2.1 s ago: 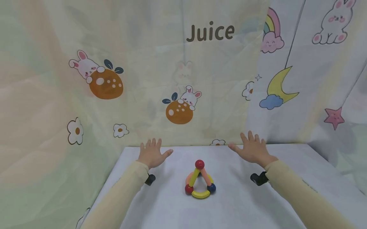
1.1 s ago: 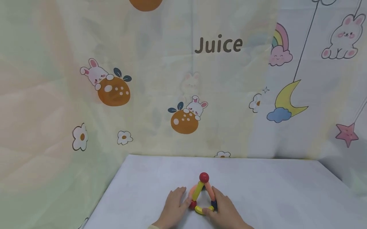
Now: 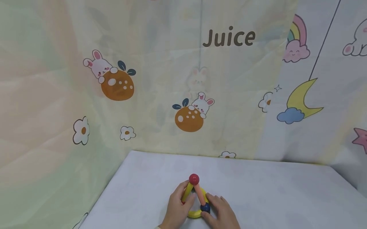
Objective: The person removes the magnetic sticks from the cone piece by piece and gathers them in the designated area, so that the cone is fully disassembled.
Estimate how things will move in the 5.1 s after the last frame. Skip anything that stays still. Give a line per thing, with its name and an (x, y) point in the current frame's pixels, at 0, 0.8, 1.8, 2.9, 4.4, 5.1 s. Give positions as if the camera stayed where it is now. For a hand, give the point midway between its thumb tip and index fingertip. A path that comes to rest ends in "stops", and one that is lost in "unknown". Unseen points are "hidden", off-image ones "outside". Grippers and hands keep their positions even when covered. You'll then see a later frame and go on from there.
red magnetic ball: (194, 179) (198, 178) (197, 177) (224, 178) stops
red magnetic ball: (183, 202) hidden hidden hidden (180, 198) (174, 187)
blue magnetic ball: (193, 190) hidden hidden (199, 188) (201, 194) (196, 187)
blue magnetic ball: (205, 208) hidden (202, 212) (202, 212) (194, 219) (183, 210)
straight yellow magnetic stick: hidden hidden hidden (196, 185) (215, 189) (210, 197)
straight pink magnetic stick: (200, 195) hidden (192, 191) (195, 202) (189, 201) (180, 181)
straight yellow magnetic stick: (188, 191) (191, 190) (185, 188) (185, 189) hidden (168, 176)
curved yellow magnetic stick: (194, 214) (194, 215) (194, 215) (194, 215) (181, 214) (172, 196)
curved yellow magnetic stick: (204, 194) hidden (204, 201) (204, 201) (203, 209) hidden
left hand: (196, 186) (200, 184) (196, 185) (193, 189) (167, 178) (198, 187)
right hand: (203, 205) (198, 177) (197, 178) (227, 180) (219, 186) (213, 203)

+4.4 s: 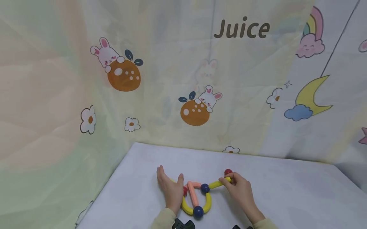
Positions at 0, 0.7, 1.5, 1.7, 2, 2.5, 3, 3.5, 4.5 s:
red magnetic ball: (185, 191) (179, 180) (179, 173) (180, 174) (180, 174) (180, 173) (180, 173) (180, 173) (190, 173)
blue magnetic ball: (205, 188) (201, 181) (199, 186) (199, 187) (199, 187) (199, 187) (199, 187) (196, 186) (211, 178)
blue magnetic ball: (198, 212) (187, 203) (176, 194) (175, 195) (175, 195) (174, 194) (174, 194) (174, 194) (198, 194)
straight yellow magnetic stick: (219, 183) (214, 191) (212, 190) (213, 190) (213, 191) (228, 188) (256, 178) stops
straight pink magnetic stick: (193, 194) (186, 175) (183, 179) (182, 180) (183, 180) (182, 180) (182, 180) (187, 178) (196, 176)
straight yellow magnetic stick: hidden (174, 169) (182, 162) (182, 163) (183, 163) (183, 163) stops
curved yellow magnetic stick: (186, 207) (177, 189) (172, 183) (172, 184) (172, 184) (172, 183) (172, 183) (172, 183) hidden
curved yellow magnetic stick: (208, 202) hidden hidden hidden hidden hidden hidden hidden (210, 190)
curved pink magnetic stick: (196, 185) (194, 180) (192, 175) hidden hidden hidden hidden hidden (203, 173)
left hand: (172, 171) (203, 181) (202, 189) (203, 188) (203, 188) (202, 188) (203, 188) (200, 181) (199, 185)
right hand: (224, 181) (217, 197) (218, 194) (219, 194) (219, 194) (236, 190) (263, 180) (265, 180) (208, 208)

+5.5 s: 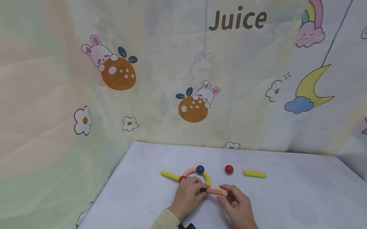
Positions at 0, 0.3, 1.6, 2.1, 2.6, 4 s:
blue magnetic ball: (200, 170) (197, 169) (192, 166) (192, 166) (192, 166) (186, 164)
blue magnetic ball: (203, 190) (202, 188) (199, 185) (199, 185) (199, 185) (205, 171)
straight pink magnetic stick: (217, 191) (218, 190) (250, 184) (256, 183) stops
straight yellow magnetic stick: (170, 176) (167, 178) (163, 177) (163, 177) (163, 177) (187, 205)
curved yellow magnetic stick: (208, 179) (205, 176) (200, 174) (200, 174) (200, 174) (197, 164)
curved pink magnetic stick: (189, 171) (186, 172) (181, 170) stops
left hand: (210, 192) (209, 191) (204, 187) (205, 186) (205, 186) (193, 180)
right hand: (220, 192) (224, 190) (259, 185) (268, 183) (268, 183) (226, 197)

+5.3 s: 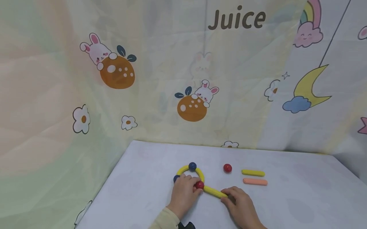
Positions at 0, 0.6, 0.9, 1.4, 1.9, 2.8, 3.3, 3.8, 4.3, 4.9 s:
red magnetic ball: (200, 185) (196, 182) (196, 182) (196, 182) (196, 182) (210, 195) (221, 189) (207, 195) (200, 202) (212, 175)
blue magnetic ball: (177, 179) (173, 178) (173, 178) (173, 178) (173, 178) (180, 178) (181, 180) (166, 185) (155, 189) (154, 189)
blue magnetic ball: (192, 167) (187, 165) (187, 165) (187, 165) (187, 165) (200, 174) (202, 175) (190, 179) hidden hidden
straight yellow magnetic stick: (215, 193) (253, 188) (258, 190) stops
curved yellow magnetic stick: (201, 174) (196, 171) (196, 171) (196, 171) (196, 171) (209, 181) (213, 178) (200, 184) (192, 191) (191, 193)
curved yellow magnetic stick: (182, 169) (178, 168) (178, 168) (178, 168) (178, 168) (189, 173) (191, 173) (173, 178) (163, 183) (163, 184)
curved pink magnetic stick: hidden hidden hidden hidden hidden hidden (173, 182) (153, 188) (141, 192) (140, 191)
left hand: (202, 186) (199, 184) (199, 183) (199, 183) (198, 183) (196, 192) (172, 185) (190, 186) (191, 188) (188, 191)
right hand: (223, 197) (260, 190) (267, 191) (268, 193) (247, 193) (208, 196) (218, 189) (206, 198) (199, 204) (213, 177)

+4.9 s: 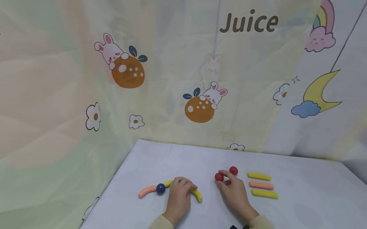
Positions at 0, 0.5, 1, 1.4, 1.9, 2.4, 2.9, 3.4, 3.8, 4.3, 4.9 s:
red magnetic ball: (219, 177) (215, 166) stops
blue magnetic ball: (161, 188) (161, 188) (161, 188) (161, 188) (166, 189) (168, 189) (168, 189) (168, 189) (174, 190) hidden hidden
blue magnetic ball: hidden hidden hidden hidden (190, 187) (192, 187) (193, 187) (193, 187) (199, 191) (201, 193) (205, 194)
curved yellow magnetic stick: (197, 194) (197, 193) (197, 193) (198, 192) (201, 190) (213, 190) (243, 198) stops
curved yellow magnetic stick: (169, 183) (169, 183) (169, 183) (170, 182) (173, 184) (174, 185) (175, 183) (185, 186) (193, 187) (190, 187) (193, 188)
curved pink magnetic stick: (147, 190) (147, 190) (147, 190) (147, 190) (152, 192) (154, 191) (155, 192) (155, 192) (162, 190) stops
left hand: (194, 191) (195, 192) (195, 192) (194, 188) (195, 187) (197, 187) (197, 187) (197, 186) (197, 185) (187, 190) (192, 189)
right hand: (219, 179) (217, 167) (218, 167) (216, 182) (207, 197) (220, 193) (250, 203) (251, 203) (222, 206) (206, 199) (203, 195)

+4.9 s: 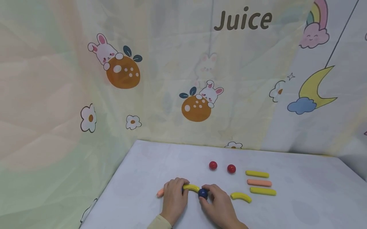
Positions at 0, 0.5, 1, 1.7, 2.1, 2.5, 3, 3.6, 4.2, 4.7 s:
blue magnetic ball: hidden hidden hidden hidden (184, 191) (186, 191) (192, 187) (189, 185) (190, 185) (193, 185)
blue magnetic ball: (203, 193) (211, 181) (213, 171) stops
curved yellow magnetic stick: (191, 187) (190, 186) (190, 186) (190, 186) (193, 187) (195, 189) (205, 186) (207, 187) (238, 204) (241, 205)
right hand: (202, 195) (211, 181) (216, 172) (216, 172) (202, 191) (201, 194) (209, 190) (212, 192) (244, 208) (249, 208)

